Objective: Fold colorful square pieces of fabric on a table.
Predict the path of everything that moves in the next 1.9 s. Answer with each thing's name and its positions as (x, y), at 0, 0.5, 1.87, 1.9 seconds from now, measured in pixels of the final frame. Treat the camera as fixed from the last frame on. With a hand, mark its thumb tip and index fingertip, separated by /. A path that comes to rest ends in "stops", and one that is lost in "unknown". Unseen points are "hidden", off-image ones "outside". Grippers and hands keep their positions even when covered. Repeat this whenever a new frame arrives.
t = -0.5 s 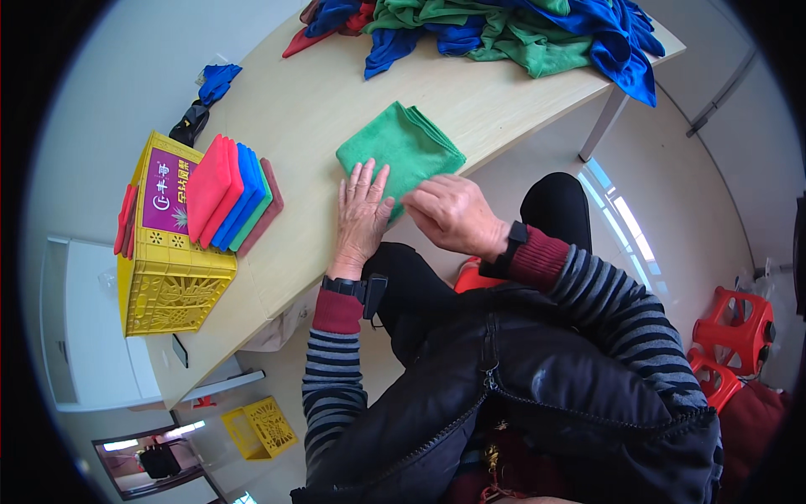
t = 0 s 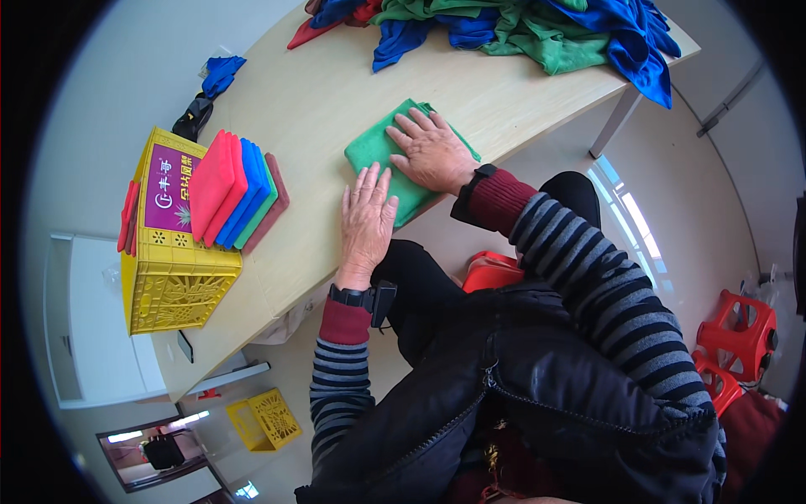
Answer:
left hand: (395, 197)/(383, 169) (379, 158)/(358, 136) (397, 205)/(386, 179) (394, 204)/(385, 178)

